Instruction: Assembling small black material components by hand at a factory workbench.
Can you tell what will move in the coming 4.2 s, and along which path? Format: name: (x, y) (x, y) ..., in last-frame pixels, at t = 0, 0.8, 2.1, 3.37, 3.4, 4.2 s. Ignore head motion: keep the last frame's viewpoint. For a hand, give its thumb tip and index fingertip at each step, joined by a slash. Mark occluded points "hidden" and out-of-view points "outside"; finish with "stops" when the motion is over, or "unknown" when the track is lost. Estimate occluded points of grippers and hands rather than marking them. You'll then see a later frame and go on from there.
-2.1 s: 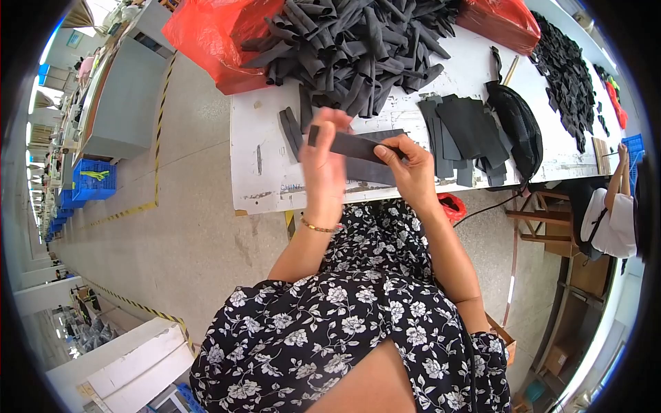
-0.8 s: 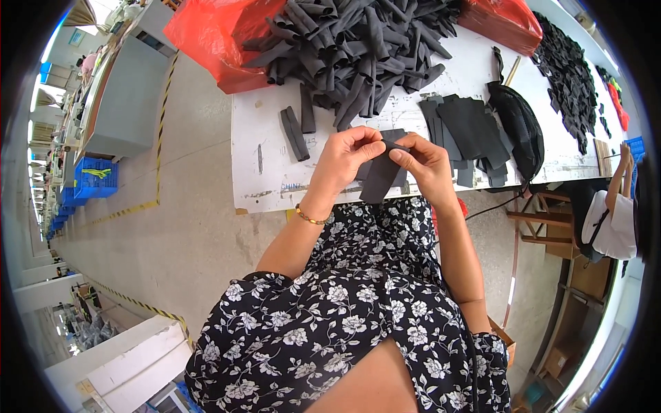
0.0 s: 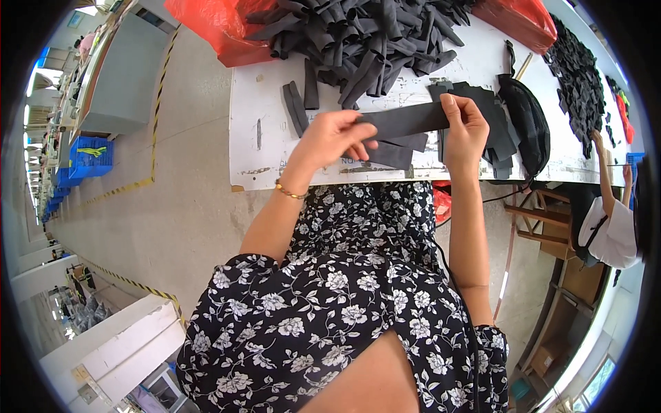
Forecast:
dark gray fabric sleeve: (403, 120) (389, 128) (386, 134) stops
dark gray fabric sleeve: hidden hidden (342, 76) (351, 99) (350, 98) (358, 99)
flat black insert strip: hidden hidden hidden (444, 123) (442, 110) (398, 118)
left hand: (371, 126)/(371, 135) (360, 122)/(350, 113) (361, 93)/(357, 87) (353, 89)/(363, 92) (353, 88)/(363, 91) (359, 90)/(366, 89)
right hand: (447, 96)/(441, 99) (426, 119)/(427, 122) (450, 121)/(453, 117) (456, 115)/(467, 108) (443, 122)/(458, 113) (415, 131)/(413, 118)

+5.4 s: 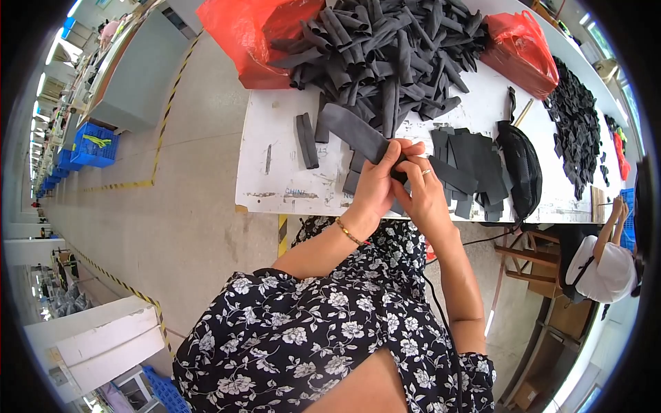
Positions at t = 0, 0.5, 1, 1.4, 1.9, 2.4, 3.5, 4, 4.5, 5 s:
dark gray fabric sleeve: (362, 135) (356, 137) (342, 140) (356, 136) (364, 160) (382, 170) stops
dark gray fabric sleeve: (307, 141) (307, 141) (307, 141) (307, 141) (307, 141) (307, 141) (301, 135) (351, 167) (369, 192) (346, 145)
flat black insert strip: hidden hidden hidden hidden hidden (452, 176) (443, 173) (401, 162) (393, 161) (412, 170)
left hand: (392, 143)/(408, 144) (371, 120)/(388, 118) (372, 125)/(390, 122) (359, 120)/(378, 113) (329, 131)/(338, 124) (285, 133)/(285, 138) (312, 131)/(309, 122) (352, 156)/(346, 152) (375, 181)/(366, 180) (350, 141)/(354, 134)
right hand: (397, 182)/(402, 167) (409, 173)/(413, 167) (409, 168)/(411, 164) (406, 155)/(411, 158) (402, 168)/(412, 168) (409, 194)/(417, 186) (435, 183)/(448, 175) (369, 175)/(386, 149) (380, 159)/(385, 150) (413, 188)/(423, 165)

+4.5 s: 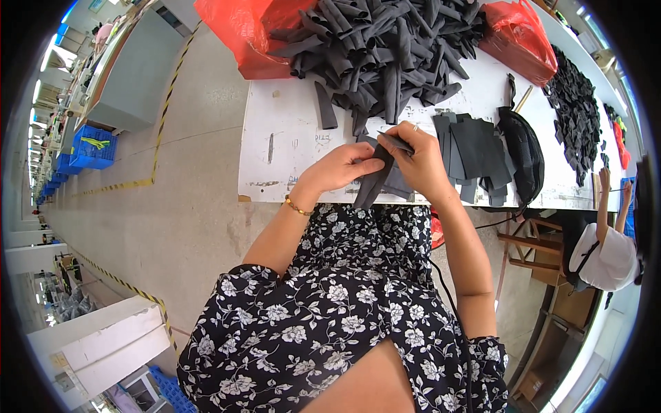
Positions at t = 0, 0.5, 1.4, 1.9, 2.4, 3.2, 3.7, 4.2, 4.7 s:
dark gray fabric sleeve: (375, 173) (349, 127) (349, 122) (353, 124) (340, 110) (344, 118) (344, 121) (349, 121) (360, 128)
flat black insert strip: (397, 144) (415, 153) (395, 141) (396, 137) (402, 145) hidden hidden hidden hidden
left hand: (379, 165)/(369, 165) (353, 126)/(356, 119) (343, 113)/(352, 112) (354, 116)/(365, 111) (375, 117)/(373, 98) (377, 116)/(396, 115) (366, 109)/(386, 107) (362, 109)/(385, 104) (344, 117)/(358, 86)
right hand: (384, 142)/(388, 134) (417, 171)/(426, 148) (412, 158)/(408, 137) (417, 151)/(409, 133) (393, 160)/(401, 125) (398, 160)/(404, 149) (401, 155)/(405, 150) (397, 157)/(406, 149) (408, 142)/(413, 140)

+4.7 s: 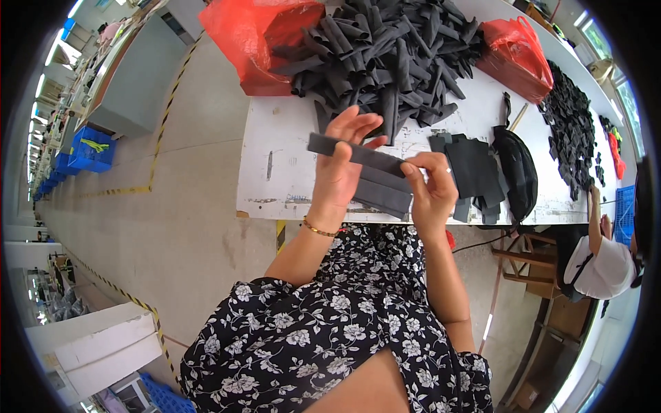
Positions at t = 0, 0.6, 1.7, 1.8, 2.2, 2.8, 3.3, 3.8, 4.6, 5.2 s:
dark gray fabric sleeve: (357, 155) (368, 165) (365, 173) (364, 174) (361, 175) (364, 182) (386, 174) stops
dark gray fabric sleeve: (322, 117) (322, 117) (322, 117) (322, 117) (322, 117) (322, 117) (320, 130) (316, 133) (343, 135) (357, 141)
flat black insert strip: hidden hidden hidden hidden hidden hidden hidden (451, 153) (397, 166) (390, 154)
left hand: (342, 142)/(356, 110) (336, 136)/(342, 131) (363, 150)/(380, 146) (365, 151)/(382, 150) (363, 152)/(382, 152) (348, 153)/(366, 151) (320, 125)/(309, 130) (310, 131)/(311, 131) (336, 129)/(347, 130) (356, 138)/(362, 132)
right hand: (403, 165)/(408, 163) (409, 161)/(409, 163) (398, 179)/(391, 179) (398, 179)/(388, 180) (398, 179)/(389, 180) (399, 181)/(394, 184) (412, 178)/(417, 174) (451, 169)/(452, 166) (400, 181)/(408, 166) (400, 168)/(400, 150)

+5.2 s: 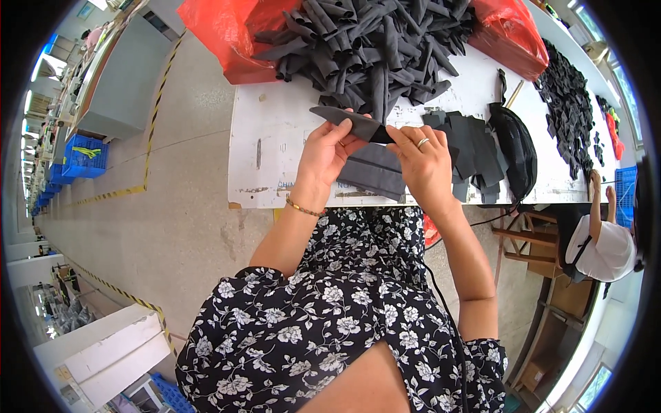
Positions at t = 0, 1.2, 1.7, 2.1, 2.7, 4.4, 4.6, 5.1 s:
dark gray fabric sleeve: (347, 122) (329, 131) (335, 134) (330, 136) (338, 141) (342, 144) (338, 141) (343, 147)
flat black insert strip: (383, 134) (382, 153) (398, 150) hidden hidden hidden hidden hidden
left hand: (347, 119)/(353, 113) (355, 124)/(373, 123) (345, 113)/(365, 107) (349, 121)/(371, 116) (322, 109)/(338, 110) (323, 109)/(344, 102) (323, 108)/(344, 100) (311, 119)/(319, 115)
right hand: (394, 148)/(393, 130) (386, 171)/(390, 155) (401, 160)/(404, 157) (392, 159)/(393, 155) (393, 167)/(394, 163) (398, 181)/(400, 177) stops

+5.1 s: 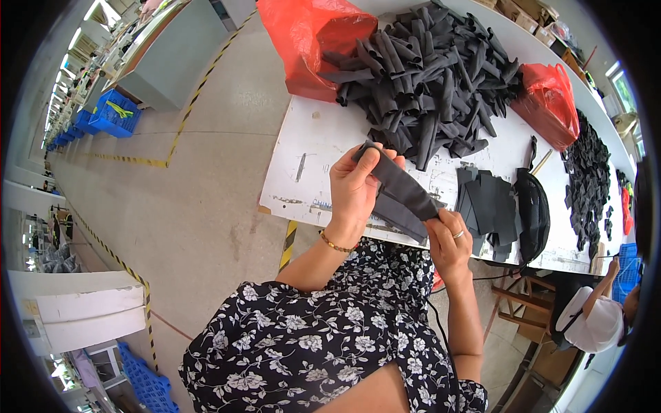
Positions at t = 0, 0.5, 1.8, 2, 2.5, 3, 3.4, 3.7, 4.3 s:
dark gray fabric sleeve: (398, 184) (394, 182) (394, 175) (395, 176) (365, 147) (359, 145) (417, 162) (414, 168) (417, 189)
left hand: (370, 151)/(378, 149) (387, 155)/(401, 146) (378, 146)/(397, 139) (375, 147)/(395, 141) (335, 117)/(353, 108) (325, 119)/(339, 113) (368, 137)/(391, 135) (393, 157)/(395, 159) (401, 167)/(402, 172)
right hand: (429, 223)/(432, 220) (426, 225)/(429, 222) (421, 200)/(428, 205) (446, 193)/(442, 198) (413, 194)/(429, 181) (450, 198)/(457, 189) (432, 185)/(434, 178) (433, 213)/(426, 199) (428, 211)/(423, 207)

